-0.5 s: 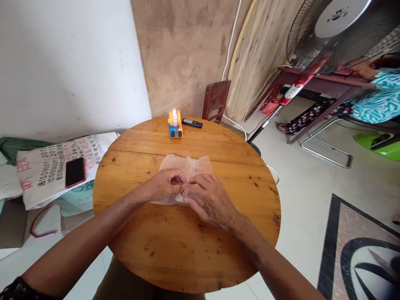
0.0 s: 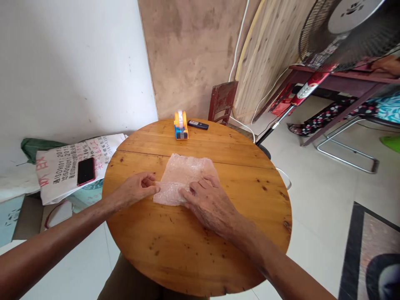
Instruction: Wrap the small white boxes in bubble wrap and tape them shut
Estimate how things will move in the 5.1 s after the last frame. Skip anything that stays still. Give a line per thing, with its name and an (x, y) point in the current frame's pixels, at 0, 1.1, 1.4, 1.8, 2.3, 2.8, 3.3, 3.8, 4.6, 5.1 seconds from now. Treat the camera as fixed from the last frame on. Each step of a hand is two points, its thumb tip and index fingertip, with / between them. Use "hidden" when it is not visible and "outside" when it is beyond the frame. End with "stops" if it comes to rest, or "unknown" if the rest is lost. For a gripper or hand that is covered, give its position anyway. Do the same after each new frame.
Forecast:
pinkish bubble wrap sheet: (186, 178) (197, 176) (201, 185) (201, 184) (194, 182) (192, 181) (193, 183) stops
left hand: (161, 187)/(156, 181) (185, 199)/(187, 202) (189, 196)/(189, 197) (189, 197)/(192, 196) (190, 197)/(193, 197) (191, 199)/(194, 176) (186, 196)/(194, 187) (186, 197)/(196, 186) (187, 196)/(197, 191) (186, 196)/(200, 194)
right hand: (187, 200)/(184, 194) (193, 207)/(189, 179) (225, 203)/(227, 189) (209, 197)/(219, 178) (196, 186)/(205, 174) (197, 196)/(201, 176) (210, 185)/(207, 169) (211, 170)/(204, 172) (204, 165)/(207, 161) (198, 164)/(200, 156)

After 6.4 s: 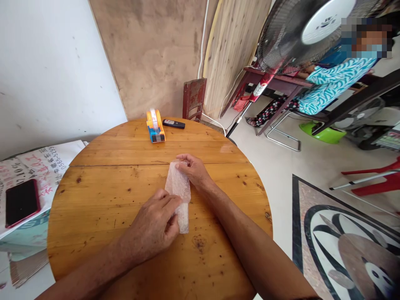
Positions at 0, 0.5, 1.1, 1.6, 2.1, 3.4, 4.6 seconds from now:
pinkish bubble wrap sheet: (179, 193) (179, 191) (177, 201) (175, 222) (172, 217) (172, 192) (167, 190)
left hand: (171, 215)/(186, 207) (172, 215)/(184, 210) (170, 209)/(171, 204) (170, 212)/(175, 204) (163, 226)/(173, 211) (171, 187)/(175, 187) (167, 175)/(169, 183)
right hand: (176, 166)/(176, 160) (177, 158)/(178, 162) (176, 176)/(174, 177) (177, 219)/(170, 217) (174, 233)/(165, 227) (174, 203)/(177, 161) (171, 199)/(166, 183)

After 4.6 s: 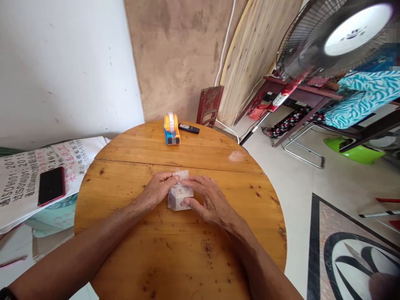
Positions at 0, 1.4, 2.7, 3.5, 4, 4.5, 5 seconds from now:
pinkish bubble wrap sheet: (180, 192) (182, 194) (182, 203) (178, 202) (175, 202) (179, 202) (179, 199)
left hand: (182, 177)/(182, 185) (187, 192)/(185, 183) (186, 197)/(188, 197) (179, 195)/(183, 191) (180, 192)/(182, 189) (179, 193)/(180, 192) (181, 193)/(184, 190)
right hand: (184, 200)/(179, 184) (189, 188)/(186, 186) (189, 187)/(184, 191) (186, 194)/(178, 195) (183, 197)/(178, 199) (191, 206)/(189, 180) (187, 206)/(179, 184)

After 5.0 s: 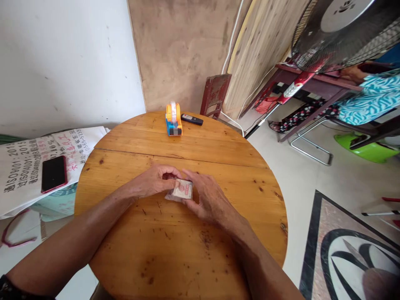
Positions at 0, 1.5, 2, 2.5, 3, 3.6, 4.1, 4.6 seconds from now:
pinkish bubble wrap sheet: (180, 191) (180, 190) (180, 190) (180, 190) (180, 190) (180, 191) (182, 191) (190, 192)
small white box with red logo: (182, 190) (183, 190) (183, 190) (183, 190) (183, 190) (183, 190) (183, 191) (190, 198)
left hand: (182, 185)/(185, 182) (177, 180)/(180, 176) (149, 148)/(147, 156) (155, 157)/(145, 170) (158, 157)/(144, 173) (174, 182)/(180, 165) (181, 194)/(191, 173) (188, 203)/(193, 165)

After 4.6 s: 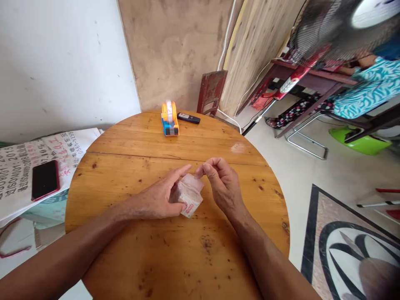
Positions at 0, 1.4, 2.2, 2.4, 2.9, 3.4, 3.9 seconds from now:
pinkish bubble wrap sheet: (189, 194) (180, 208) (186, 182) (186, 183) (186, 180) (183, 174) (186, 173)
small white box with red logo: (189, 201) (179, 216) (180, 200) (178, 199) (178, 197) (182, 192) (186, 188)
left hand: (187, 206)/(191, 166) (186, 184)/(189, 174) (173, 167)/(174, 160) (174, 166)/(173, 157) (181, 178)/(173, 160) (161, 162)/(160, 155) (173, 178)/(176, 163)
right hand: (206, 163)/(204, 171) (183, 181)/(193, 187) (204, 161)/(205, 170) (204, 160)/(205, 168) (198, 164)/(192, 162) (209, 158)/(211, 164) (209, 165)/(204, 160)

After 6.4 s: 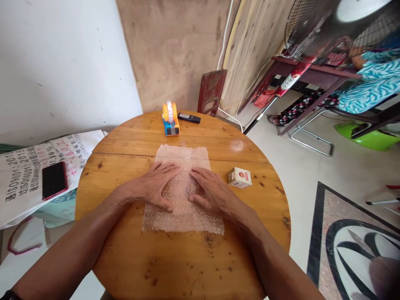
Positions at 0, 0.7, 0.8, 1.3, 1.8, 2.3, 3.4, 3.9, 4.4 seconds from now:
pinkish bubble wrap sheet: (182, 190) (174, 188) (173, 188) (173, 187) (180, 187) (178, 192) stops
small white box with red logo: (240, 178) (237, 176) (239, 179) (140, 192) (196, 178) (184, 187) (183, 187) (183, 188) (183, 184)
right hand: (192, 196)/(190, 175) (237, 183)/(234, 165) (238, 181)/(237, 166) (135, 187)/(141, 180) (192, 175)/(190, 168) (186, 197)/(181, 180) (183, 200)/(184, 179) (192, 200)/(190, 171) (194, 201)/(190, 174)

